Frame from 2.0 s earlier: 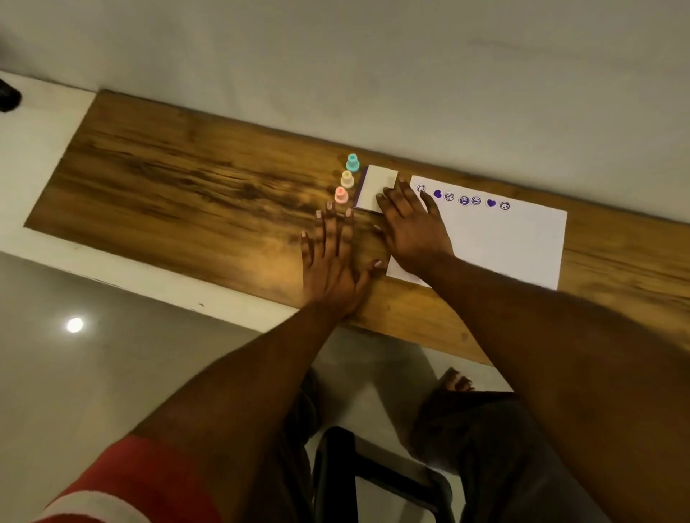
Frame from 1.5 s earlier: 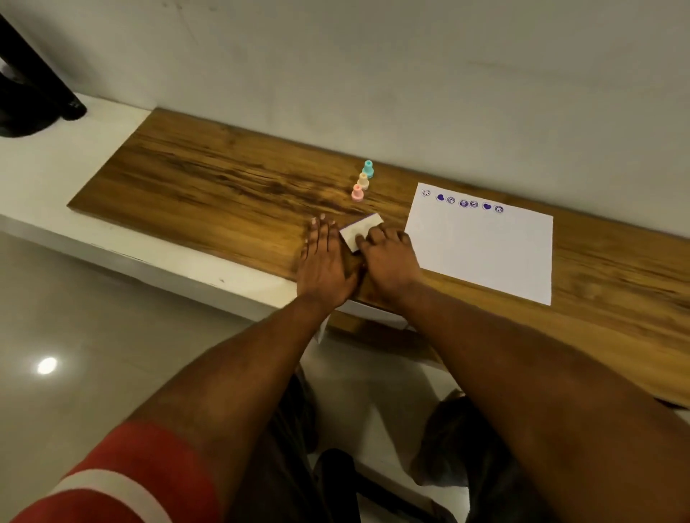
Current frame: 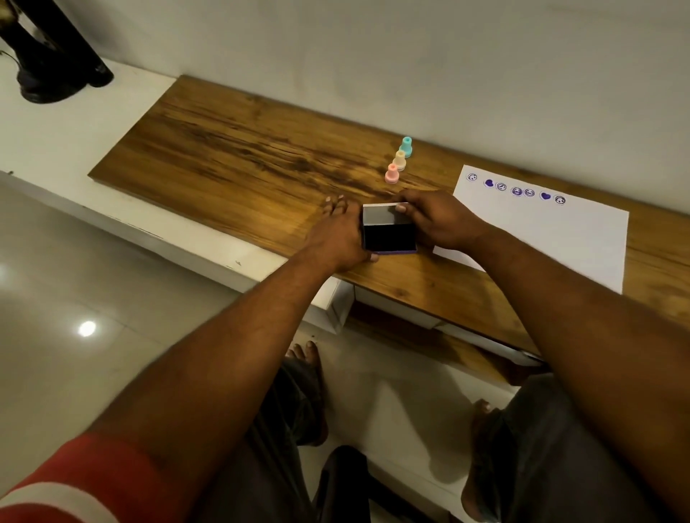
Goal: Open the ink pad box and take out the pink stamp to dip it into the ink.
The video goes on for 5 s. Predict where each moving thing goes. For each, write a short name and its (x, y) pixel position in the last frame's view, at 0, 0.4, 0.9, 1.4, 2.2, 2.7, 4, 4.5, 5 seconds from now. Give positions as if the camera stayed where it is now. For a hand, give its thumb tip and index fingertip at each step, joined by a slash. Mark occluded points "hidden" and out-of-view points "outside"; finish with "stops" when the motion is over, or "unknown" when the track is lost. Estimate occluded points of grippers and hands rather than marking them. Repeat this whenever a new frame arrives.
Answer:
purple ink pad box with white lid: (388, 229) (387, 222) (385, 222) (381, 222) (368, 232) stops
pink stamp: (391, 174) (391, 174) (391, 174) (391, 174) (384, 171) (340, 202) (359, 206) (386, 206) (398, 226)
pink stamp cap: hidden hidden hidden hidden hidden hidden (352, 211) (346, 223) (347, 224)
left hand: (378, 257)/(356, 202) (376, 260)/(355, 213) (376, 261)/(356, 221) (373, 260)/(353, 218) (359, 254)/(339, 208) (343, 233)/(325, 209) (357, 216)/(355, 198) (352, 231)/(349, 211) (380, 242)/(370, 205)
right hand: (400, 207)/(390, 205) (399, 188)/(396, 191) (396, 187)/(397, 180) (394, 191)/(394, 180) (382, 173)/(382, 160) (340, 197)/(345, 198) (352, 201)/(369, 209) (378, 204)/(386, 206) (389, 224)/(403, 226)

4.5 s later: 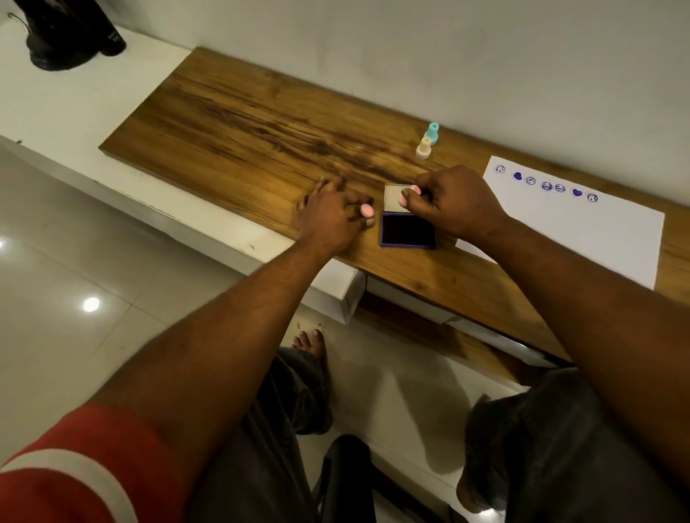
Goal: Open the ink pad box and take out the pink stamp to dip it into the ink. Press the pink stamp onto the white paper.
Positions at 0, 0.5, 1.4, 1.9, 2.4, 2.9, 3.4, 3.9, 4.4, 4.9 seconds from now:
pink stamp: (410, 194) (420, 216) (410, 220) (472, 166) (673, 176) (634, 199) (634, 197) (668, 151) (616, 196) outside
left hand: (372, 219)/(370, 198) (402, 231)/(393, 192) (403, 244)/(396, 207) (414, 241)/(408, 194) (580, 231)/(563, 189) (621, 236)/(592, 190) (614, 238)/(581, 191) stops
right hand: (404, 192)/(410, 195) (414, 213)/(426, 217) (402, 221)/(421, 222) (467, 160)/(478, 188) (666, 172)/(689, 208) (637, 195)/(635, 220) (634, 195)/(635, 219) (665, 148)/(666, 183) (615, 190)/(625, 208) outside

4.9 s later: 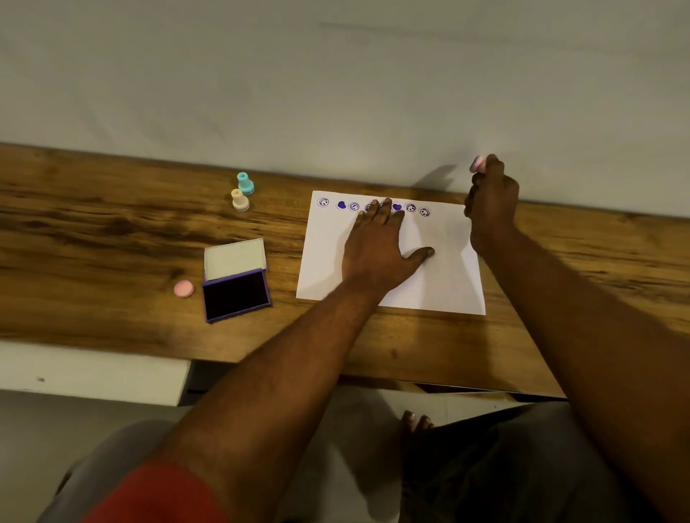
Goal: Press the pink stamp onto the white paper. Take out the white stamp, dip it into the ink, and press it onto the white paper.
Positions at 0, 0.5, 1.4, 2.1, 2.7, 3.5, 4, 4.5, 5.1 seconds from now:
pink stamp: (479, 164) (459, 169) (184, 262) (173, 286) (180, 279) (176, 266) stops
cream-white stamp: (239, 199) (239, 199) (239, 199) (239, 199) (239, 199) (234, 199) (172, 234) (184, 265) (190, 274)
cream-white stamp cap: hidden hidden hidden hidden hidden hidden (165, 246) (177, 271) (171, 305)
left hand: (429, 244)/(394, 205) (431, 243)/(401, 204) (178, 314)/(143, 284) (178, 300)/(168, 279) (178, 295)/(167, 280) (175, 278)/(143, 256) (165, 261)/(147, 237) (176, 279)/(165, 264) (172, 316)/(159, 285)
right hand: (490, 161)/(470, 172) (464, 169)/(450, 187) (171, 271)/(173, 253) (150, 290)/(157, 276) (153, 287)/(173, 273) (216, 204)/(235, 194) (148, 241)/(160, 229) (161, 256)/(194, 260) (171, 278)/(199, 285)

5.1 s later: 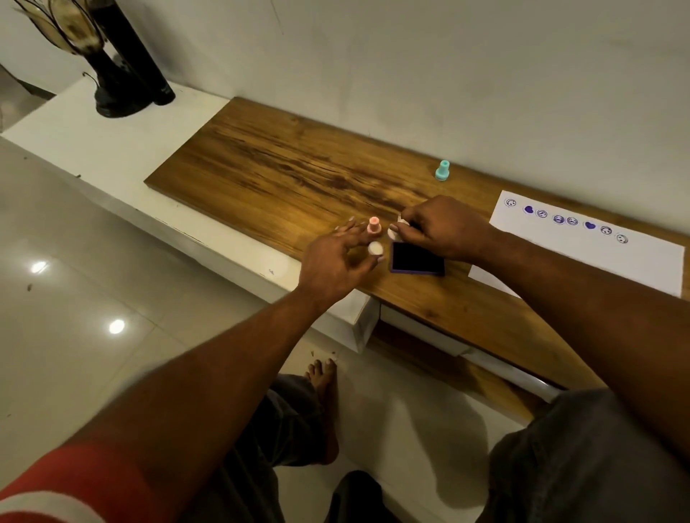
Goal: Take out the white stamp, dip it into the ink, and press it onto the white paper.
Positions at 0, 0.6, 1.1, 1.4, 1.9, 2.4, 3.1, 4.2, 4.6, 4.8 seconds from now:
cream-white stamp: (398, 229) (417, 230) (427, 234) (431, 242) (430, 174) (426, 245) (606, 204) (657, 234) (678, 210) outside
left hand: (380, 255)/(375, 230) (387, 245)/(379, 226) (385, 248)/(369, 228) (417, 273)/(406, 228) (419, 274)/(402, 232) (421, 275)/(402, 233) (538, 252)/(510, 207) (623, 271)/(602, 238) stops
right hand: (393, 226)/(407, 238) (414, 226)/(423, 233) (418, 234)/(433, 238) (422, 239)/(441, 248) (419, 168)/(443, 185) (419, 251)/(438, 246) (615, 195)/(640, 231) (661, 228)/(674, 258) (684, 197)/outside outside

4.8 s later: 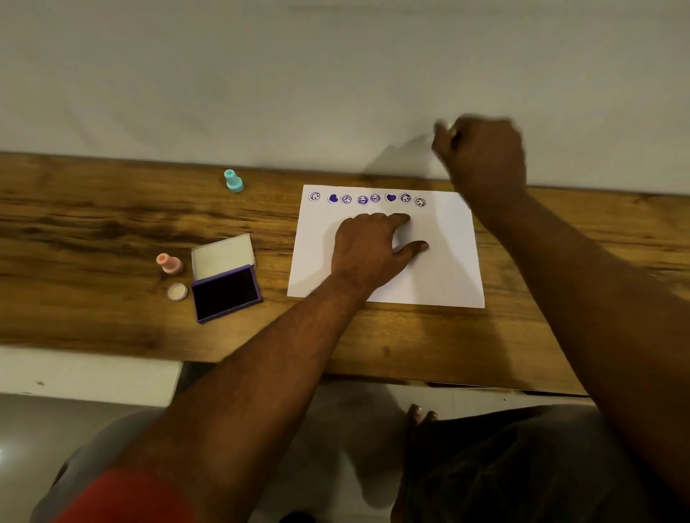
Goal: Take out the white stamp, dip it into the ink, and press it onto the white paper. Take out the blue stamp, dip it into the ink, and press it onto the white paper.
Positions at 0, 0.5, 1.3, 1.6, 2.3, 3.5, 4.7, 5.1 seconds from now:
cream-white stamp: (448, 132) (438, 190) (492, 164) (444, 161) (190, 246) (143, 300) (119, 291) (119, 291)
left hand: (424, 237)/(400, 211) (424, 238)/(401, 210) (423, 234)/(402, 203) (420, 214)/(398, 189) (163, 303)/(140, 281) (180, 301)/(165, 287) (159, 285)/(148, 278) (164, 284)/(137, 268)
right hand: (439, 129)/(456, 156) (434, 187)/(451, 198) (499, 160)/(486, 180) (452, 150)/(439, 186) (200, 245)/(203, 228) (164, 294)/(161, 279) (188, 219)/(185, 193) (243, 205)/(228, 172)

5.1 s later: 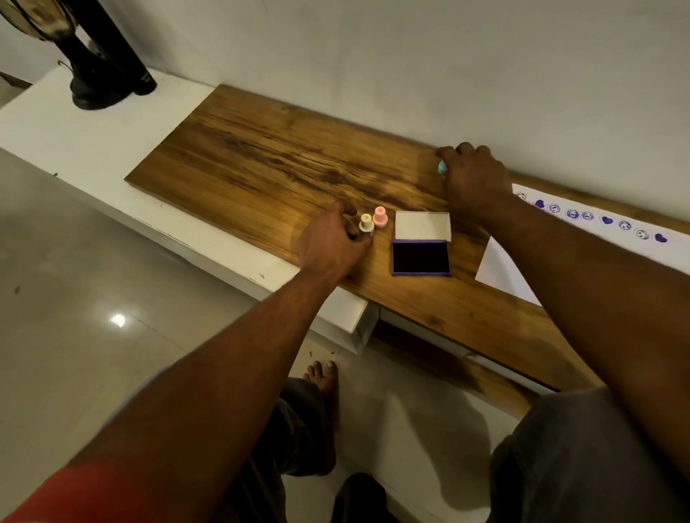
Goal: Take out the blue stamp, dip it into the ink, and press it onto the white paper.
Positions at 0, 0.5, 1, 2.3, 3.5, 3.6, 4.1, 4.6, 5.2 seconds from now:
purple ink pad box with white lid: (422, 244) (422, 244) (422, 244) (422, 244) (421, 241) (421, 241) (425, 241) (420, 238) (437, 240)
blue stamp: (442, 167) (465, 195) (422, 222) (407, 231) (429, 245) (434, 246) (445, 164) (432, 247) (533, 204)
blue stamp cap: hidden hidden (415, 227) (400, 238) hidden hidden hidden hidden hidden
left hand: (370, 230)/(353, 211) (370, 232)/(352, 208) (419, 242)/(408, 214) (405, 241)/(396, 218) (427, 264)/(408, 216) (429, 266)/(411, 221) (428, 268)/(411, 231) (425, 268)/(412, 237) (460, 256)/(438, 210)
right hand: (450, 184)/(447, 152) (468, 197)/(471, 189) (420, 220)/(427, 214) (409, 227)/(413, 240) (428, 234)/(446, 244) (427, 240)/(445, 245) (433, 153)/(462, 173) (418, 263)/(443, 248) (542, 192)/(560, 227)

